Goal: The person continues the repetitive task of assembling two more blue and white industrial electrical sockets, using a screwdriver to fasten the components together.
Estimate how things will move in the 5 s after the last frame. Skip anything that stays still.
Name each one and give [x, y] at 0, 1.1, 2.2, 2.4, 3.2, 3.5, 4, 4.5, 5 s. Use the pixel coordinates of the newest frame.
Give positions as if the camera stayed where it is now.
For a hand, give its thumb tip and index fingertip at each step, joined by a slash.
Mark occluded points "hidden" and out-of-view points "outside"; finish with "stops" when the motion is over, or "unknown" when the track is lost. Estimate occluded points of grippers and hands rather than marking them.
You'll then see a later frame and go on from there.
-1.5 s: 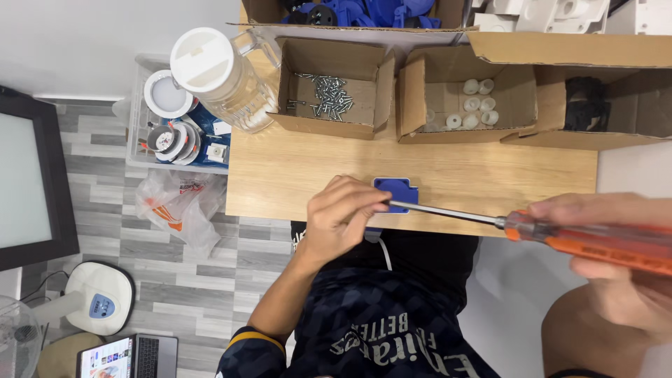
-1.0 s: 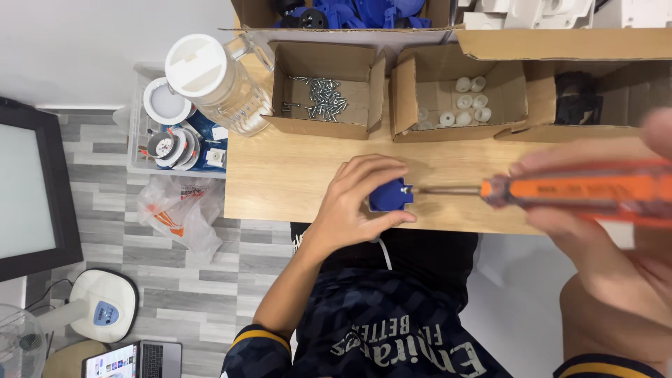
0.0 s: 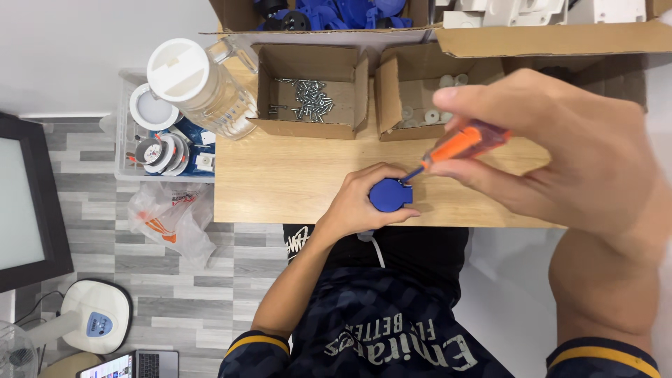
orange-handled screwdriver: [458, 146] [471, 153] [461, 162] [457, 160] [443, 156] [438, 163] [453, 164] [452, 163] [434, 171]
right hand: [438, 152]/[449, 102] [447, 159]/[449, 106] [419, 149]/[431, 103] [380, 158]/[437, 102] [400, 167]/[426, 94] [376, 163]/[421, 117] [461, 175]/[442, 129] [382, 173]/[442, 111] [457, 183]/[420, 153]

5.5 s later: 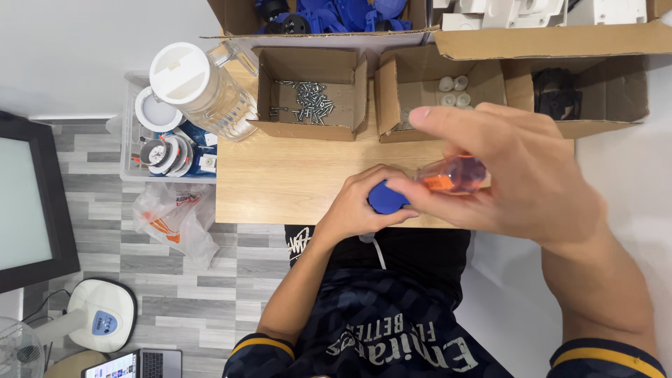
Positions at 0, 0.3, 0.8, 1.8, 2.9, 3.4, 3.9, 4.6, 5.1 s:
orange-handled screwdriver: [446, 176] [437, 170] [449, 183] [451, 194] [534, 180] [389, 101] [418, 113] [485, 235] [480, 276]
small metal screw: hidden hidden hidden hidden hidden hidden [320, 84] [353, 211] [349, 249]
left hand: [417, 215]/[407, 182] [416, 214]/[408, 182] [417, 215]/[409, 182] [416, 214]/[408, 181] [419, 207]/[400, 178] [420, 207]/[385, 178] [417, 213]/[385, 175] [357, 229]/[356, 198] [350, 258]/[351, 251]
right hand: [390, 181]/[426, 119] [391, 195]/[427, 126] [461, 185]/[433, 165] [476, 178]/[426, 184] [569, 219]/[552, 173] [402, 118]/[423, 105] [425, 129]/[463, 117] [524, 250]/[565, 246] [515, 299]/[561, 294]

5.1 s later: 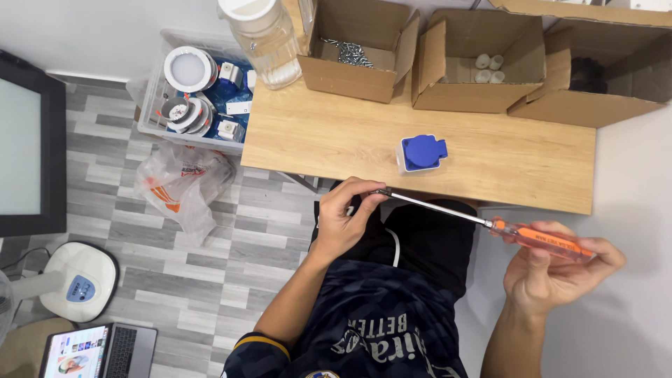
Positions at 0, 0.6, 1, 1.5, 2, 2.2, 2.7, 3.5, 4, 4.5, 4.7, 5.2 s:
orange-handled screwdriver: [504, 230] [503, 235] [493, 230] [489, 227] [405, 217] [377, 214] [333, 188] [393, 88] [400, 87] [434, 68] [449, 82] [412, 115]
blue and white electrical socket: [422, 153] [422, 153] [422, 153] [422, 153] [422, 153] [422, 153] [418, 152] [420, 161] [420, 166] [427, 177] [425, 173] [417, 161]
small metal screw: [378, 190] [376, 202] [368, 204] [375, 213] [378, 207] [380, 205] [385, 195] hidden hidden hidden hidden [411, 127]
left hand: [381, 194]/[382, 187] [375, 207]/[376, 200] [371, 207]/[371, 199] [374, 215]/[378, 210] [390, 246]/[386, 189] [383, 228]/[385, 190] [345, 207]/[318, 153] [420, 114]/[405, 41] [455, 103]/[394, 52] [393, 81]/[418, 97] [422, 90]/[421, 122] [459, 50]/[409, 40]
right hand: [539, 249]/[586, 246] [535, 253]/[577, 254] [529, 251]/[562, 249] [507, 247]/[547, 217] [394, 233]/[396, 216] [369, 221]/[370, 196] [393, 161]/[431, 116] [405, 168]/[410, 138] [405, 166]/[412, 125] [405, 171]/[412, 150] [404, 171]/[411, 143] [401, 169]/[409, 135]

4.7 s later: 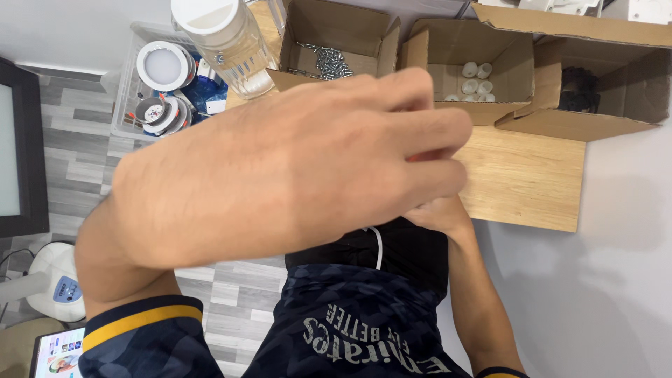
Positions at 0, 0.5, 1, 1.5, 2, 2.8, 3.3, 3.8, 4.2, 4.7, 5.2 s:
orange-handled screwdriver: [422, 155] [388, 166] [461, 146] hidden hidden [457, 114] [389, 171] [433, 130] [439, 136] [447, 145] [456, 135]
blue and white electrical socket: [411, 191] [403, 180] [413, 199] [405, 183] [404, 182] [406, 182] [403, 177] [409, 186] [403, 180] [406, 181] [409, 181]
left hand: [393, 160]/[389, 201] [440, 94]/[383, 85] [392, 154]/[398, 205] [423, 114]/[402, 108] [377, 144]/[377, 172] [376, 150]/[412, 156] [488, 118]/[429, 62] [354, 156]/[390, 182] [482, 147]/[440, 75] [389, 147]/[426, 165] [411, 146]/[445, 155]
right hand: [389, 194]/[396, 163] [385, 193]/[393, 159] [390, 197]/[397, 195] [388, 192]/[396, 159] [387, 193]/[399, 159] [386, 191]/[398, 159] [383, 192]/[394, 161] [383, 190]/[399, 175] [386, 192]/[398, 166] [379, 176]/[393, 138] [393, 194]/[409, 196]

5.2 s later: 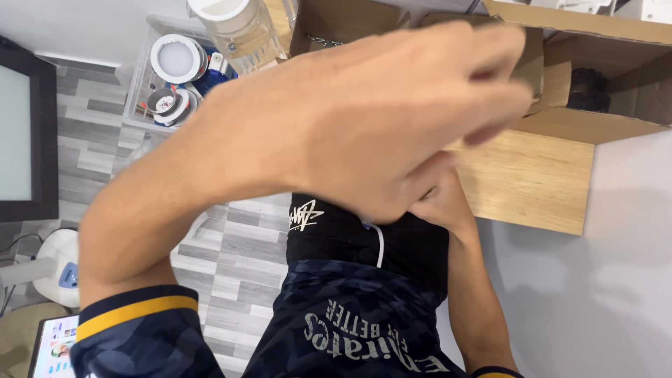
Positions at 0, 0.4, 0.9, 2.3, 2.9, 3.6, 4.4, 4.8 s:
orange-handled screwdriver: [463, 120] [471, 111] [440, 102] [439, 122] [298, 2] [320, 28] [329, 40] [294, 53]
left hand: [419, 129]/[451, 138] [474, 127]/[522, 72] [470, 112]/[461, 49] [428, 97]/[486, 110] [296, 37]/[345, 67] [329, 35]/outside [337, 46]/[323, 6] [294, 71]/[213, 53]
right hand: [399, 191]/[414, 193] [394, 188]/[406, 162] [391, 185]/[400, 149] [387, 192]/[399, 160] [390, 188]/[397, 154] stops

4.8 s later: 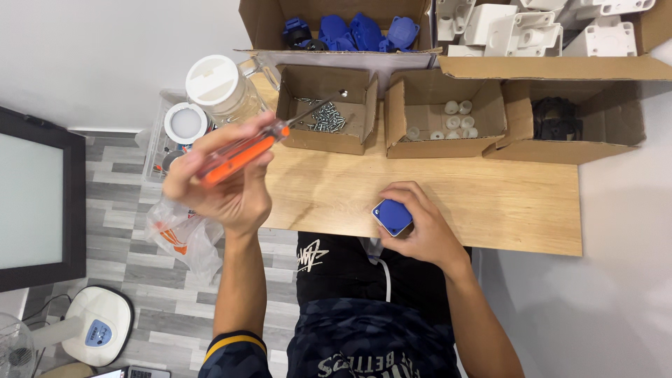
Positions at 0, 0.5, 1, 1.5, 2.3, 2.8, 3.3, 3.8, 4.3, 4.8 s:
orange-handled screwdriver: [262, 141] [300, 226] [327, 243] [316, 245] [315, 243] [314, 244] [327, 251] [333, 260] [330, 258] [309, 263]
small metal screw: [343, 92] [418, 194] [433, 222] [442, 230] [429, 242] [429, 241] [441, 246] [449, 254] [446, 257] [428, 275]
left hand: [266, 151]/[193, 156] [292, 238]/[216, 229] [310, 254]/[251, 239] [297, 253]/[240, 235] [291, 249]/[240, 228] [296, 254]/[240, 232] [315, 255]/[255, 232] [324, 264]/[261, 241] [332, 265]/[258, 237] [321, 279]/[229, 237]
right hand: [378, 230]/[380, 195] [417, 202]/[430, 185] [431, 223]/[439, 214] [445, 231]/[450, 227] [429, 243]/[437, 242] [430, 243]/[436, 240] [440, 248]/[449, 250] [446, 256]/[458, 255] [437, 262]/[449, 254] [429, 287]/[438, 242]

